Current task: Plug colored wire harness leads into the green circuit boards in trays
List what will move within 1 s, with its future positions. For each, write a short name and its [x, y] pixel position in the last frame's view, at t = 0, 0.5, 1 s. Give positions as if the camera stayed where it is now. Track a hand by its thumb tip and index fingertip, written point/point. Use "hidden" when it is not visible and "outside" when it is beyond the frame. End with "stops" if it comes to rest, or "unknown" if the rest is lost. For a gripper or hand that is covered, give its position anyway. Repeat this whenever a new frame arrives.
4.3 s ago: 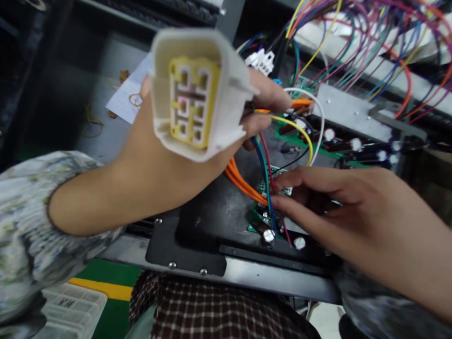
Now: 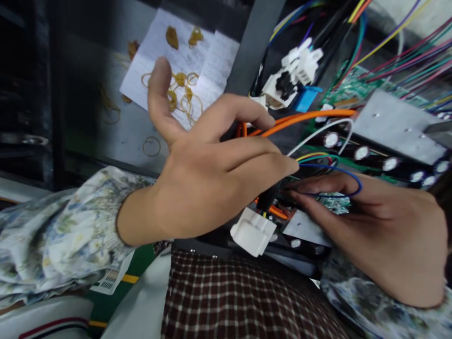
colored wire harness with white and yellow connector: [263, 209] [248, 207] [265, 170]
right hand: [294, 191]/[297, 194] [353, 223]/[350, 195] unknown

